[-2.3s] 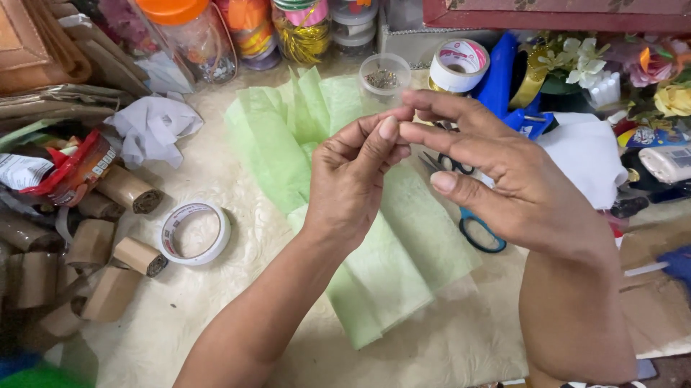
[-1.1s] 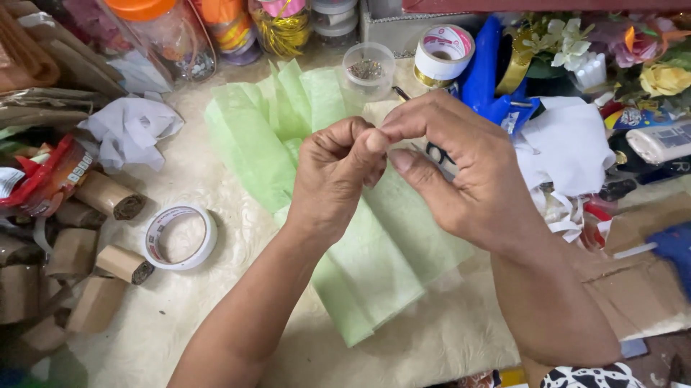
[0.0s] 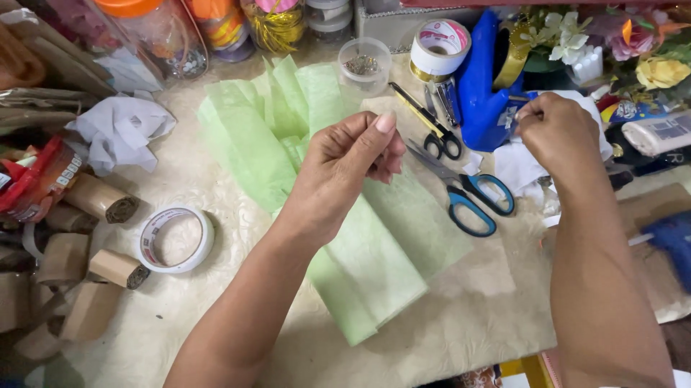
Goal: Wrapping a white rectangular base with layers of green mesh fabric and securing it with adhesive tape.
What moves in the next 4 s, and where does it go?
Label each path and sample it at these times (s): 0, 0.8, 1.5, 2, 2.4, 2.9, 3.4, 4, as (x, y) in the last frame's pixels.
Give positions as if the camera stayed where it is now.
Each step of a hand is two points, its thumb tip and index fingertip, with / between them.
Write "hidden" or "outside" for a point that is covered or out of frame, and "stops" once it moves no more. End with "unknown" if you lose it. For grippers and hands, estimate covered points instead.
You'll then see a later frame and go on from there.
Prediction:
tiny scrap of tape backing: hidden hidden (505, 114) (440, 170) (437, 184) (426, 179) hidden hidden
left hand: (387, 120)/(397, 156) (389, 122)/(397, 156) (386, 121)/(395, 155) (439, 175)/(445, 155) (440, 182)/(445, 166) (431, 163)/(411, 171) (466, 200)/(438, 216) (251, 90)/(332, 134)
right hand: (528, 122)/(514, 123) (504, 127)/(499, 135) (520, 124)/(506, 128) (447, 176)/(445, 186) (434, 183)/(433, 189) (443, 191)/(424, 186) (455, 214)/(446, 194) (609, 192)/(607, 164)

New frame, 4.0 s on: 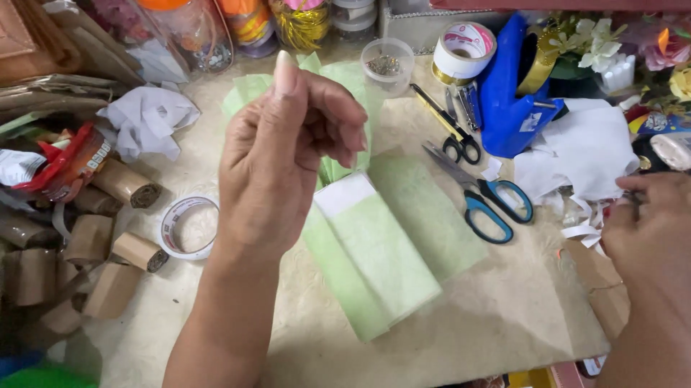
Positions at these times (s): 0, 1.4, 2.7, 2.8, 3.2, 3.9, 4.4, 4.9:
white double-sided tape roll: (192, 227) (192, 227) (191, 210) (210, 206) (384, 171) (415, 213) (414, 216) (388, 203)
left hand: (291, 74)/(363, 123) (522, 305)/(526, 227) (221, 228)/(210, 206) (223, 227)/(211, 194) (372, 212)/(376, 143) (418, 212)/(423, 163) (414, 217)/(431, 175) (388, 231)/(404, 159)
right hand: (633, 204)/(633, 175) (446, 79)/(440, 84) (428, 142)/(416, 142) (423, 157)/(409, 153) (446, 166)/(412, 139) (442, 158)/(426, 157) (488, 150)/(484, 124) (497, 216)/(505, 203)

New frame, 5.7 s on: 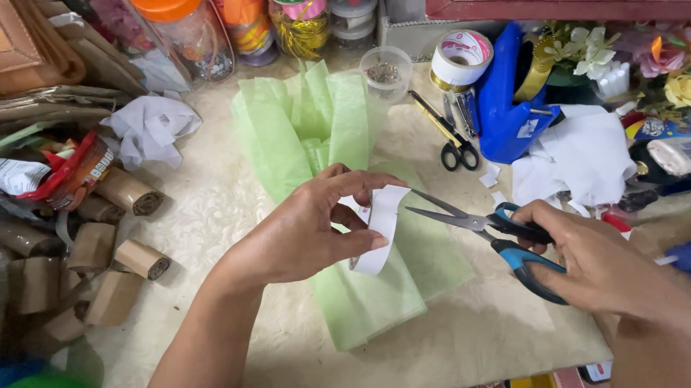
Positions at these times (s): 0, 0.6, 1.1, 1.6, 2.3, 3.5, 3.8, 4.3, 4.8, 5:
white double-sided tape roll: (375, 228) (374, 235) (374, 236) (373, 235) (232, 239) (232, 265) stops
blue-handled scissors: (497, 231) (487, 232) (492, 233) (495, 234) (520, 192) hidden hidden (518, 199) stops
small cut piece of white tape: hidden hidden hidden hidden hidden (404, 204) (427, 194) (425, 157) (419, 146) (407, 164)
left hand: (379, 239)/(405, 183) (380, 244)/(408, 189) (378, 247)/(408, 191) (375, 246)/(409, 188) (236, 250)/(239, 171) (378, 239)/(414, 203) (393, 208)/(402, 163) (443, 250)/(407, 221) (445, 255)/(413, 220) (443, 255)/(412, 225)
right hand: (513, 264)/(510, 229) (509, 260)/(500, 245) (514, 258)/(501, 243) (526, 258)/(520, 236) (531, 215)/(556, 212) (421, 192)/(421, 191) (439, 184)/(444, 189) (438, 165)/(431, 157) (428, 156)/(424, 148) (421, 164)/(415, 162)

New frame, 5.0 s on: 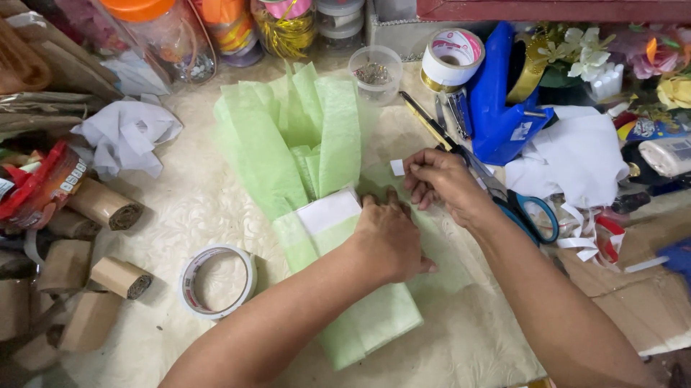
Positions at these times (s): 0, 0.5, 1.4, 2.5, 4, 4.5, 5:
left hand: (436, 262)/(404, 230) (429, 261)/(402, 233) (429, 262)/(403, 234) (411, 243)/(389, 229) (389, 182)/(391, 161) (384, 173)/(388, 158) (395, 173)/(382, 177)
right hand: (412, 167)/(405, 165) (404, 171)/(397, 172) (403, 172)/(397, 170) (398, 188)/(387, 177) (391, 182)/(385, 181) stops

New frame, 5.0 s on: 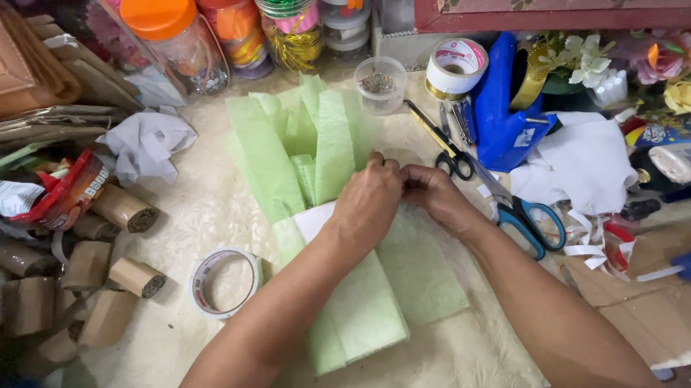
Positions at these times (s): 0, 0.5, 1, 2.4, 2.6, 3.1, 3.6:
left hand: (397, 179)/(386, 183) (382, 184)/(384, 183) (382, 189)/(384, 191) (382, 186)/(386, 190) (385, 190)/(385, 190) (385, 187)/(384, 190) (380, 188)/(383, 190)

